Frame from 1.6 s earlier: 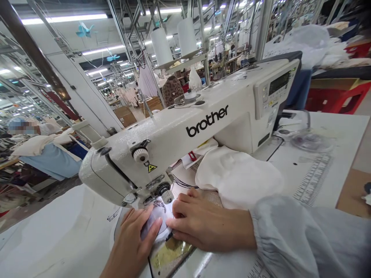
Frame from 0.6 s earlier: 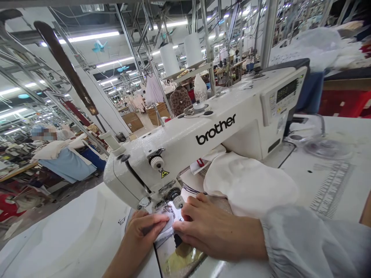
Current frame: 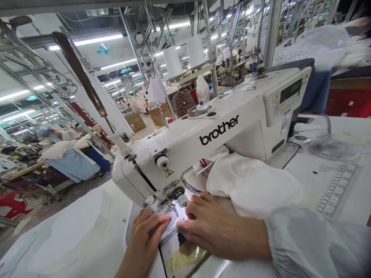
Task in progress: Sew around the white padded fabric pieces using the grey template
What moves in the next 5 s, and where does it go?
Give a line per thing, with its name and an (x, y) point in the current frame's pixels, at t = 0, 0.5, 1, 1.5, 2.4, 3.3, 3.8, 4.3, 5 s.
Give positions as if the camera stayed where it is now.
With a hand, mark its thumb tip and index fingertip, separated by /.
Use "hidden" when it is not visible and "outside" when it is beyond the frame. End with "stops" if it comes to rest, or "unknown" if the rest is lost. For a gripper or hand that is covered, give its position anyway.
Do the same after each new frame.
grey template: (148, 230) (147, 230) (146, 233) (142, 237) (139, 247) (143, 253) (148, 254) (151, 256) (153, 261)
white padded fabric piece: (159, 236) (159, 236) (161, 237) (162, 248) (163, 251) (164, 254) (167, 255) (168, 258) (170, 267)
left hand: (167, 222)/(171, 216) (165, 221)/(169, 215) (161, 230)/(168, 217) (160, 233)/(174, 222) (163, 233)/(171, 218) (172, 240)/(176, 222) (172, 234)/(173, 218) stops
right hand: (186, 235)/(189, 232) (186, 235)/(190, 232) (187, 235)/(189, 231) (186, 235)/(189, 231) (187, 230)/(190, 229) (190, 230)/(194, 232) (192, 227)/(193, 229) stops

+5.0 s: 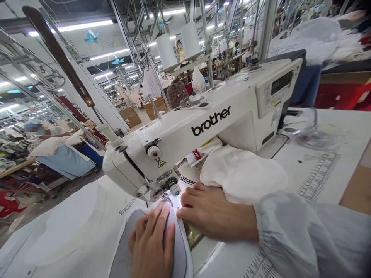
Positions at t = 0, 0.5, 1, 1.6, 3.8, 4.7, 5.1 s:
grey template: (150, 247) (149, 259) (143, 266) (151, 256) hidden (72, 260) (72, 260)
white padded fabric piece: (165, 251) (163, 269) (155, 274) (162, 267) (154, 249) (143, 226) (139, 223)
left hand: (167, 223)/(168, 206) (169, 224)/(169, 207) (169, 238)/(170, 213) (167, 239)/(169, 215) (156, 255)/(155, 233) (167, 214)/(169, 206) (163, 219)/(171, 216)
right hand: (186, 215)/(187, 219) (189, 238)/(186, 240) (191, 271)/(192, 275) (193, 259)/(197, 261) outside (178, 235)/(185, 231) (177, 231)/(178, 228)

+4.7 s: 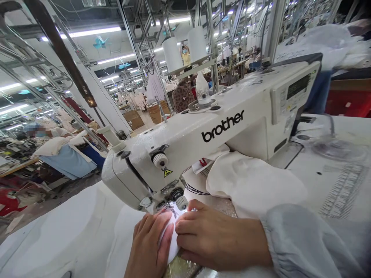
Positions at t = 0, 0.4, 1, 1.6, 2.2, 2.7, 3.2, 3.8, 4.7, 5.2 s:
white padded fabric piece: (142, 239) (137, 236) (138, 242) (136, 246) (136, 252) (140, 254) (151, 252) (153, 250) (157, 252) (156, 247)
left hand: (169, 226)/(171, 217) (164, 232)/(173, 229) (169, 237)/(177, 229) (168, 233)/(174, 220) (169, 241)/(178, 225) (171, 241)/(177, 224) (172, 242)/(175, 220) (170, 246)/(175, 226) (175, 241)/(173, 219) (172, 235)/(170, 215)
right hand: (181, 254)/(189, 248) (180, 248)/(181, 244) (183, 243)/(189, 239) (182, 232)/(187, 228) (183, 231)/(188, 228) (184, 237)/(189, 235) (187, 226)/(192, 228) (190, 241)/(198, 243) (190, 240)/(199, 242) (192, 233)/(204, 242)

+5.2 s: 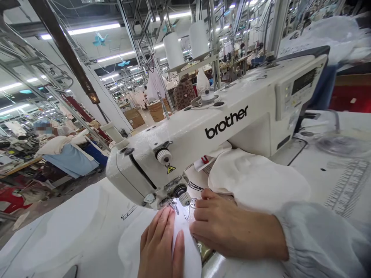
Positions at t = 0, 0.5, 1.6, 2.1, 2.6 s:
white padded fabric piece: (159, 243) (159, 240) (159, 249) outside hidden
left hand: (175, 232)/(173, 212) (174, 228)/(171, 211) (171, 227)/(167, 209) outside outside
right hand: (195, 229)/(207, 238) (194, 231)/(205, 238) (193, 231)/(203, 240) (195, 235)/(190, 234) (186, 243)/(189, 238)

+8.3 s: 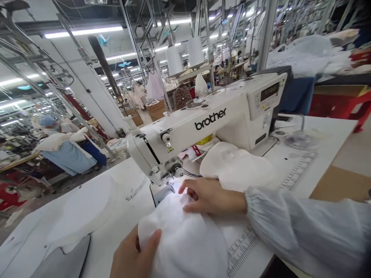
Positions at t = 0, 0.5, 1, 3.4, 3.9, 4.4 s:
white padded fabric piece: (183, 236) (183, 237) (183, 252) (177, 246) stops
right hand: (186, 208)/(180, 194) (182, 197)/(181, 200) (197, 225)/(194, 222) outside unknown

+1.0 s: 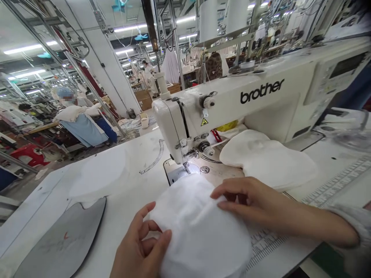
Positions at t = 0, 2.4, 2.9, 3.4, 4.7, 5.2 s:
white padded fabric piece: (200, 230) (194, 223) (191, 224) (192, 224) hidden hidden
left hand: (171, 225)/(155, 208) (183, 240)/(186, 219) (162, 215)/(158, 202) (154, 207)/(149, 217) unknown
right hand: (219, 208)/(213, 205) outside unknown

